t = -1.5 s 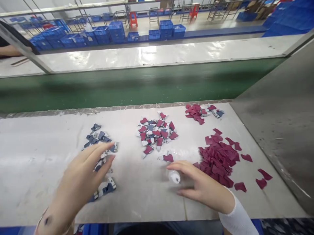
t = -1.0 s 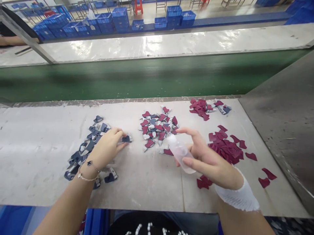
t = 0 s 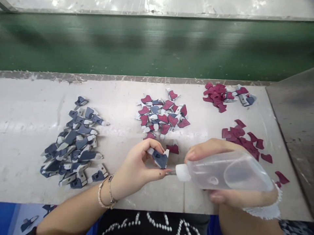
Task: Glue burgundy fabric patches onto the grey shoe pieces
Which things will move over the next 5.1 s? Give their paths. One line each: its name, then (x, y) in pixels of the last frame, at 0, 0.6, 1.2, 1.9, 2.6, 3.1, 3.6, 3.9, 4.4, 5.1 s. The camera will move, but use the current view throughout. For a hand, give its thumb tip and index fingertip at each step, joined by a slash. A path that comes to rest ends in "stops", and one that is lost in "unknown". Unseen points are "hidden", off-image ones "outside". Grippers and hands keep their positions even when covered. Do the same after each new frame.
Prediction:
clear plastic glue bottle: (226, 172) (207, 178) (203, 175) (210, 177) (202, 181) (205, 185) (206, 183) (205, 185) (205, 183) (206, 181)
left hand: (172, 172)/(162, 154) (172, 175)/(165, 161) (172, 171)/(164, 158) (171, 169)/(163, 149) (169, 170)/(164, 150) (162, 167)/(164, 149) (162, 166)/(164, 149) (165, 162)/(162, 146) (163, 161)/(162, 147) (163, 157)/(161, 145)
right hand: (210, 202)/(191, 160) (175, 179)/(190, 170) (173, 175)/(191, 171) (178, 173)/(195, 171) (175, 175)/(188, 170) (174, 182)/(185, 171) (173, 178)/(185, 170) (175, 182)/(188, 177) (174, 180)/(187, 177) (179, 174)/(192, 176)

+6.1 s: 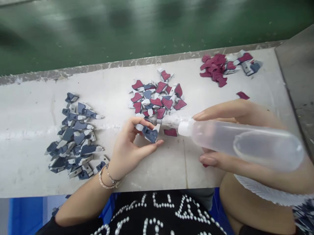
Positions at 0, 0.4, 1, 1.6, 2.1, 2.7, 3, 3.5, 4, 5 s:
clear plastic glue bottle: (243, 141) (174, 160) (169, 163) stops
grey and navy shoe piece: (149, 133) (137, 128) (147, 128) (153, 130) (150, 134) (153, 138) (153, 138) (151, 139) (157, 140) (165, 125)
burgundy fabric patch: hidden hidden hidden (181, 142) (156, 132) (157, 140) (157, 140) (154, 141) (159, 135) (166, 124)
left hand: (160, 142)/(149, 127) (152, 134)/(138, 123) (155, 134)/(146, 126) (156, 135)/(149, 131) (156, 137)/(149, 133) (159, 147)/(151, 140) (160, 148)/(152, 141) (158, 146)/(149, 139) (161, 144)/(155, 142) (88, 118)/(96, 111)
right hand: (194, 158)/(198, 124) (172, 172)/(165, 153) (211, 143)/(204, 138) (185, 139)/(187, 143) (154, 129)/(162, 130) (159, 131)/(157, 133) (160, 131)/(158, 138) (156, 133)/(155, 138) (163, 142)/(147, 136) (184, 164)/(167, 150)

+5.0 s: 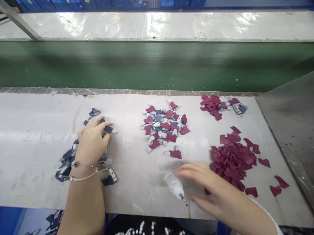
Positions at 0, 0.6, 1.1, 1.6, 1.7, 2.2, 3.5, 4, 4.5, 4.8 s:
clear plastic glue bottle: (174, 185) (212, 155) (223, 163) (213, 159) (212, 157) (200, 166) (198, 166) (199, 163) (199, 168) (201, 170)
grey and navy shoe piece: (109, 130) (158, 155) (163, 156) (161, 154) (162, 155) (164, 161) (164, 160) stops
left hand: (106, 131)/(113, 125) (165, 153)/(162, 137) (173, 166)/(162, 145) (172, 164)/(160, 148) (172, 164)/(161, 148) (174, 170)/(164, 154) (170, 170)/(164, 154) (170, 170)/(165, 154) (171, 170)/(165, 153) (168, 168)/(164, 152)
right hand: (189, 186)/(174, 170) (216, 154)/(212, 144) (226, 177)/(210, 156) (223, 165)/(191, 151) (207, 174)/(191, 150) (176, 167)/(187, 161) (173, 163)/(183, 161) (174, 162)/(184, 159) (174, 168)/(183, 165) (176, 170)/(185, 168)

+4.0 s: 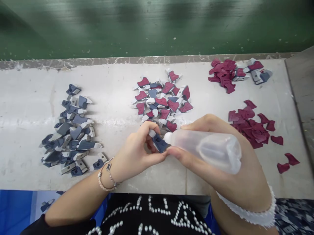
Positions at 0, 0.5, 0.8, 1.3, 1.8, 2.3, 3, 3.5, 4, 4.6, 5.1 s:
clear plastic glue bottle: (206, 148) (206, 154) (208, 157) (208, 155) (212, 154) (212, 154) (312, 127) hidden hidden (175, 169) (174, 167)
grey and navy shoe piece: (158, 142) (158, 141) (158, 140) (160, 142) (159, 139) (159, 139) (156, 137) (154, 139) (150, 133) (145, 129) (148, 129)
left hand: (166, 153)/(160, 136) (167, 153)/(160, 135) (164, 152)/(158, 134) (163, 153)/(161, 136) (165, 148)/(158, 134) (167, 149)/(158, 133) (166, 146)/(155, 133) (165, 146)/(154, 132) (163, 142)/(149, 128) (157, 136)/(144, 125) (159, 135)/(148, 126)
right hand: (168, 147)/(183, 142) (169, 155)/(182, 151) (171, 157)/(185, 154) (170, 157)/(186, 155) (175, 153)/(188, 151) (175, 150)/(189, 149) unknown

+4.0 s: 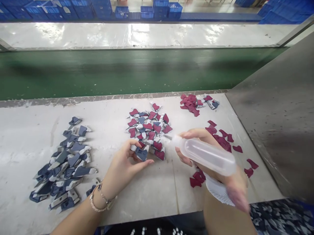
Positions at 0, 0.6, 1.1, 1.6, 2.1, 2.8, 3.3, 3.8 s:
clear plastic glue bottle: (205, 153) (164, 184) (162, 182) stops
grey and navy shoe piece: (140, 152) (135, 148) (138, 145) (142, 148) (143, 146) (143, 147) (142, 150) (145, 151)
burgundy fabric patch: hidden hidden hidden (194, 144) (150, 151) (146, 145) (145, 151) hidden
left hand: (151, 159)/(140, 148) (145, 155)/(136, 146) (147, 153)/(139, 146) (147, 154)/(138, 149) (142, 151)/(136, 147) (141, 151)/(139, 146) (140, 156)/(137, 150) (143, 157)/(142, 153)
right hand: (238, 204)/(186, 139) (160, 198)/(156, 180) (197, 151)/(193, 148) (196, 141)/(193, 146) (147, 147)/(152, 151) (140, 141)/(148, 144) (141, 146)/(144, 151) (148, 154)/(141, 153)

